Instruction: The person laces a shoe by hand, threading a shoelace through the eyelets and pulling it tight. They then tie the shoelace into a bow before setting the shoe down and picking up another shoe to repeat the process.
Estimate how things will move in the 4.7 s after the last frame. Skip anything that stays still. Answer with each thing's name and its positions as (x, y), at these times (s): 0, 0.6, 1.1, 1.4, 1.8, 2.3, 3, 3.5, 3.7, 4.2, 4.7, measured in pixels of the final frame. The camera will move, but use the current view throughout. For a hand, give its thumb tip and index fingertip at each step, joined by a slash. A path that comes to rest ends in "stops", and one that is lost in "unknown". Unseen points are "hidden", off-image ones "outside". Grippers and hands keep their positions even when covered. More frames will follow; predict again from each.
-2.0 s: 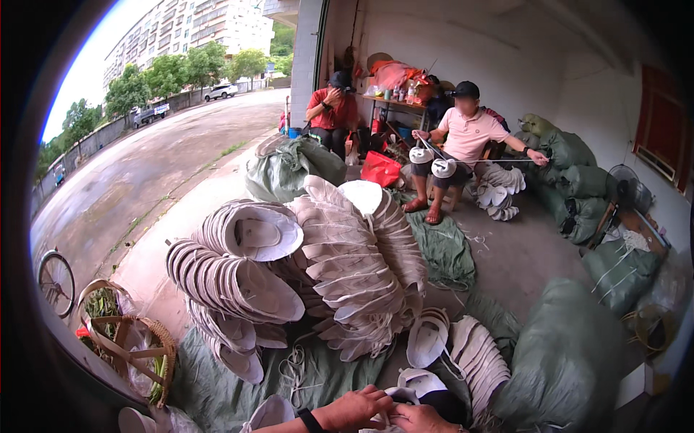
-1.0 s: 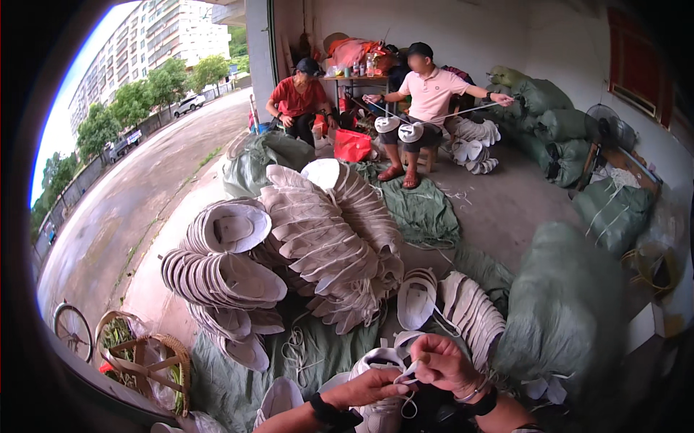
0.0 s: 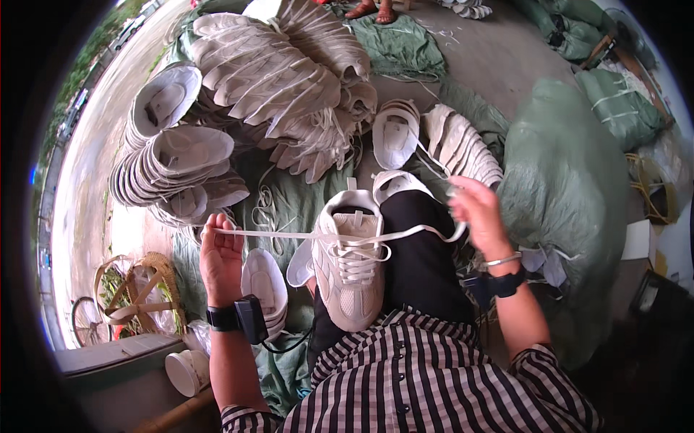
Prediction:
white shoelace: (352, 242) (359, 256) stops
white sneaker upper: (301, 263) (301, 263) (301, 263) (301, 263) hidden hidden hidden hidden hidden hidden (320, 262)
left hand: (206, 225)/(213, 215) (319, 266)/(316, 265) (202, 227)/(217, 230) (216, 214)/(227, 204) (305, 239)/(314, 236) (325, 251)/(323, 262) (326, 252)/(328, 260) (329, 247)/(322, 250) (333, 243)/(326, 253) (305, 247)/(313, 266) (328, 282)/(326, 274)
right hand: (457, 192)/(452, 179) (397, 252)/(401, 251) (391, 248)/(396, 244) (388, 244)/(397, 241) (385, 249)/(388, 242) (377, 241)/(376, 234) (350, 236)/(352, 233) (338, 243)/(340, 239) (353, 225)/(358, 222) (402, 220)/(401, 203) (413, 227)/(404, 203)

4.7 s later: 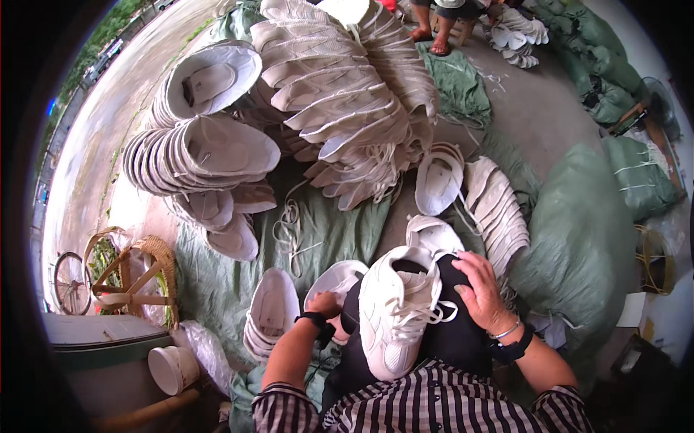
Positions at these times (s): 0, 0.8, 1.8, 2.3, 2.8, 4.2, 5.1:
white sneaker upper: (336, 286) (349, 207) (393, 309) (389, 299) (376, 297) (434, 307) (408, 291)
white shoelace: hidden hidden hidden hidden (485, 312) (537, 325) (445, 315)
left hand: (340, 307)/(339, 298) (330, 256)/(329, 235) (409, 275)/(401, 246) (390, 261)/(384, 229) (382, 261)/(376, 232) (442, 342)/(444, 323) (429, 329)/(422, 319)
right hand: (461, 286)/(459, 262) (454, 284)/(458, 260) (406, 272)/(413, 258) (496, 257)/(490, 245) (480, 307)/(479, 312) (557, 291)/(542, 287) (463, 303)/(462, 286)

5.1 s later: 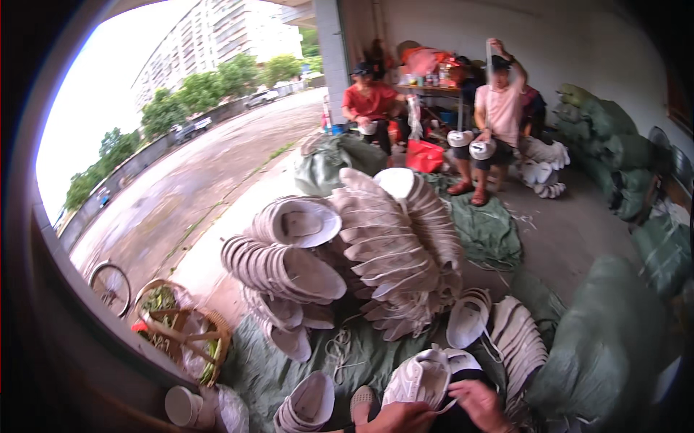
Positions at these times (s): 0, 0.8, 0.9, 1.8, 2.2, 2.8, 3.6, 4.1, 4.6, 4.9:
white sneaker upper: (419, 388) (412, 390) (412, 390) (408, 395) stops
white shoelace: (446, 407) (438, 394) (438, 394) (421, 411) (418, 403) (418, 405) (427, 407) (412, 409) (411, 407) (428, 407)
left hand: (431, 416)/(428, 411) outside outside (410, 409)/(396, 409) (406, 412)/(406, 405) (401, 405)/(402, 403) (206, 316)/(207, 314) (98, 341)/(100, 342) (261, 338)/(263, 346) (431, 388)/(423, 394)
right hand: (461, 398)/(461, 386) (446, 387)/(439, 385) (446, 390)/(439, 386) (428, 412)/(430, 410) (428, 410)/(426, 406) (430, 407)/(432, 401) (611, 378)/(606, 359) unknown

